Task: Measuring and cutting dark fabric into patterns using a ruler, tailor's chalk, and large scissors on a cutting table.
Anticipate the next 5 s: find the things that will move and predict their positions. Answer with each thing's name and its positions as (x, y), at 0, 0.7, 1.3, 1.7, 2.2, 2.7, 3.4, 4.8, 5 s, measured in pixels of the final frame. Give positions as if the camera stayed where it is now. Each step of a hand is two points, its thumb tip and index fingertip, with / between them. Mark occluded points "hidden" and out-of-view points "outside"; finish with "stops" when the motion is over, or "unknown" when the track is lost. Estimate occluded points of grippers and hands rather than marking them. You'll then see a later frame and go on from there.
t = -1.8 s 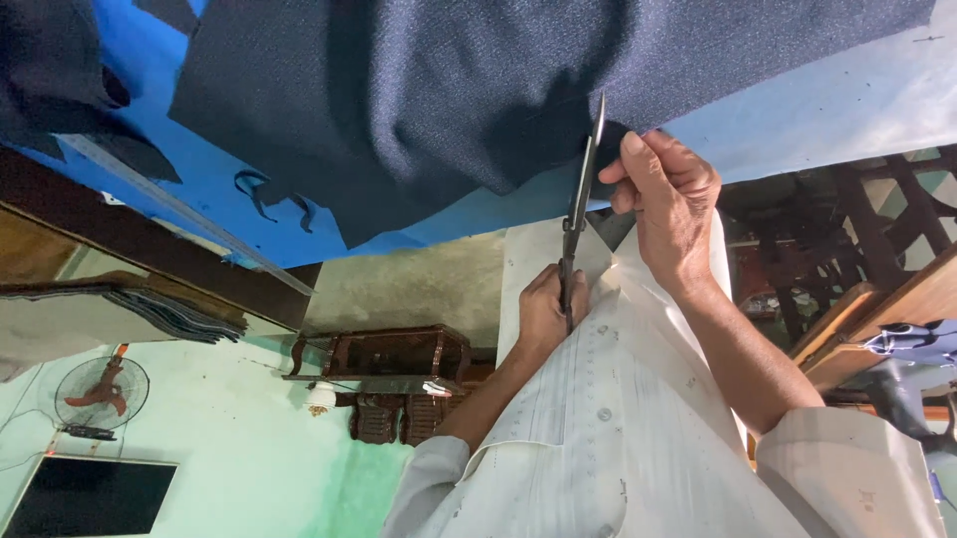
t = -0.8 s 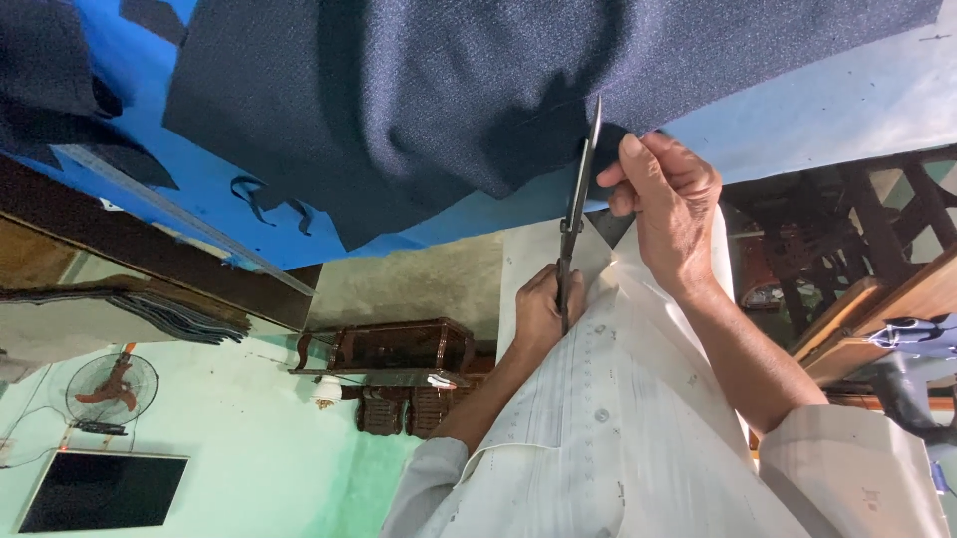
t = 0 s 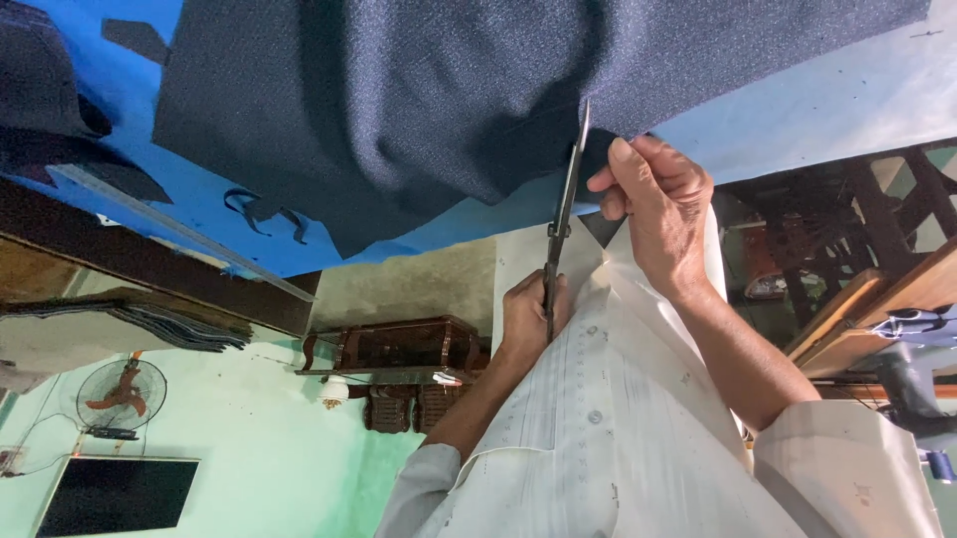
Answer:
large tailor's scissors: (558, 230) (541, 235) (522, 236) (510, 234) (491, 230) (480, 224) (459, 209) (442, 186) (449, 180)
large dark fabric piece: (449, 96) (452, 86) (458, 74) (462, 62) (468, 44) (494, 25) outside outside outside
left hand: (561, 277)/(557, 306) (540, 282)/(534, 313) (518, 286)/(512, 318) (507, 281)/(495, 310) (483, 279)/(468, 308) (465, 267)/(453, 303) (447, 259)/(424, 286) (427, 235)/(404, 253) (434, 227)/(413, 246)
right hand: (622, 149)/(611, 145) (621, 146)/(606, 149) (620, 146)/(605, 154) (620, 146)/(609, 154) (619, 142)/(610, 148) (626, 141)/(613, 151) (635, 138)/(616, 163) (605, 133)/(595, 155) (602, 137)/(594, 155)

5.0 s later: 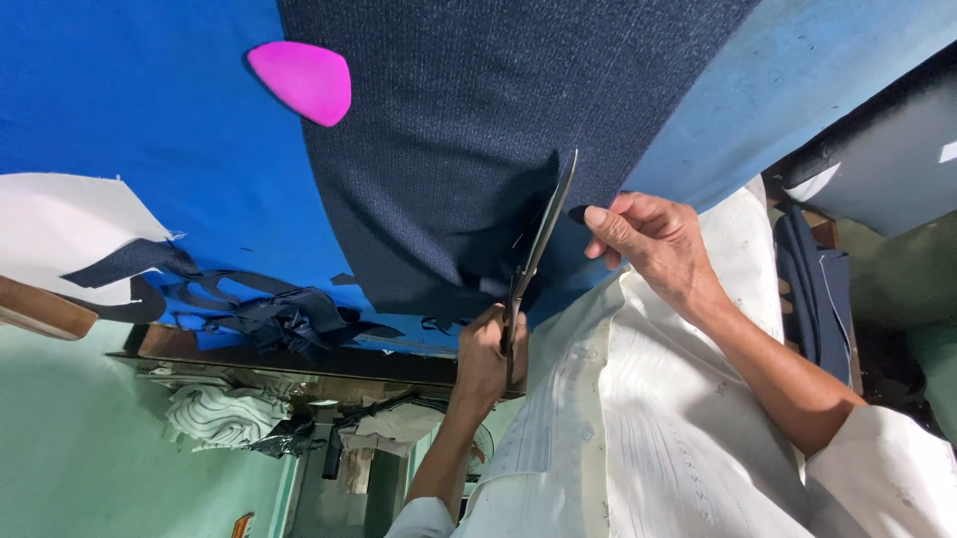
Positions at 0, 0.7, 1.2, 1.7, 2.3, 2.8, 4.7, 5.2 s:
large tailor's scissors: (523, 275) (526, 260) (534, 250) (537, 242) (543, 228) (546, 219) (550, 304) (678, 253)
large dark fabric piece: (476, 143) (470, 130) (473, 124) (471, 121) (470, 114) (467, 112) (461, 313) (461, 313)
dark fabric strip: hidden hidden hidden hidden hidden hidden (633, 131) (934, 63)
left hand: (523, 316)/(516, 334) (526, 304)/(519, 322) (533, 295)/(528, 316) (533, 286)/(527, 312) (540, 273)/(534, 297) (538, 261)/(536, 287) (583, 362)/(583, 380) (696, 325)/(677, 354)
right hand: (591, 212)/(597, 225) (590, 213)/(600, 223) (591, 213)/(600, 227) (591, 213)/(600, 228) (593, 210)/(596, 226) (590, 211)/(595, 228) (654, 26)/(731, 46) outside

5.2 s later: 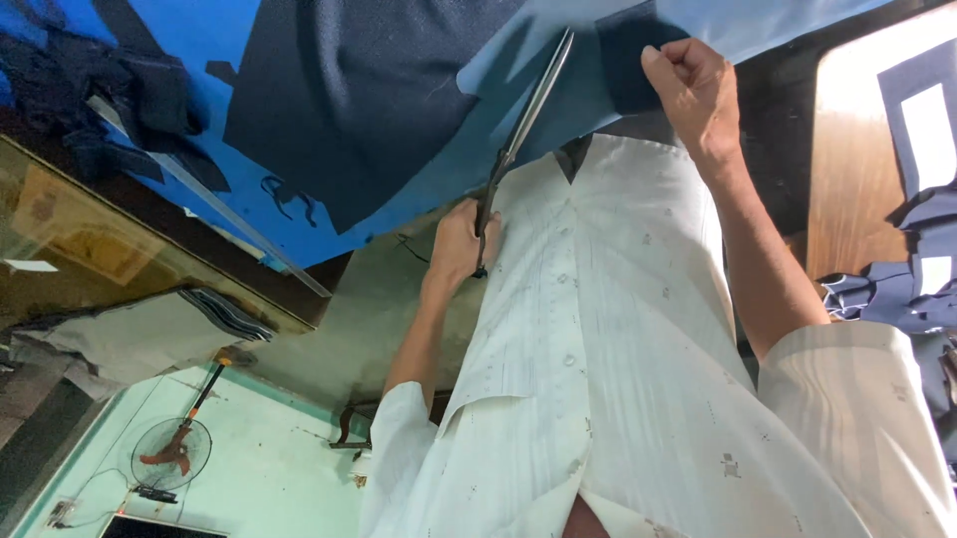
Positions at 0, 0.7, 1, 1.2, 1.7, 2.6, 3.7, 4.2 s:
large tailor's scissors: (504, 158) (478, 163) (496, 160) (483, 165) (480, 140) (538, 110) (326, 61) (293, 72)
dark fabric strip: (636, 57) outside outside outside outside outside outside (723, 46)
left hand: (495, 218)/(476, 234) (485, 222)/(479, 240) (500, 224)/(499, 237) (490, 218)/(486, 233) (436, 189)/(431, 200) (500, 150)/(478, 156) (361, 129)/(356, 163) (333, 123)/(333, 156)
right hand: (649, 54)/(651, 73) (723, 42)/(698, 49) (760, 8)/(764, 37) (663, 11)/(647, 35) (670, 66)/(656, 68) (688, 70)/(667, 60) (671, 19)/(694, 56) (790, 83)/(779, 102)

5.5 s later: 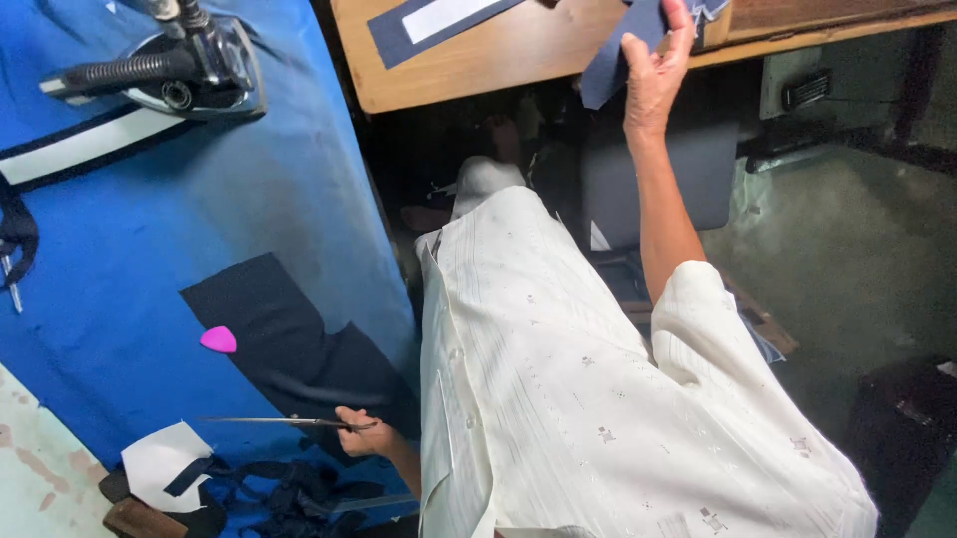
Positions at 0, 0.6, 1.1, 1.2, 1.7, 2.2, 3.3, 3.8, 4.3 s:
large tailor's scissors: (299, 421) (390, 347) (424, 472) (423, 486) (383, 497) stops
large dark fabric piece: (296, 359) (296, 359) (296, 359) (296, 359) (296, 359) (313, 382) (294, 435) (311, 390) (296, 419)
dark fabric strip: (622, 57) outside hidden hidden hidden hidden hidden hidden hidden
pink tailor's chalk: (218, 339) (218, 339) (217, 352) (217, 353) (216, 366) (174, 395) hidden hidden hidden
left hand: (336, 410)/(354, 411) (443, 344)/(461, 353) (445, 465)/(471, 471) (449, 476)/(474, 480) (410, 493)/(431, 491) (416, 494)/(413, 502) (311, 473)/(319, 471) (365, 390)/(363, 397) (342, 449)/(345, 435)
right hand: (630, 36)/outside (546, 190)/(537, 180) (421, 237)/(432, 230) (386, 275)/(387, 270) (231, 372)/(205, 370) (251, 395)/(220, 399) (296, 327)/(305, 311) unknown

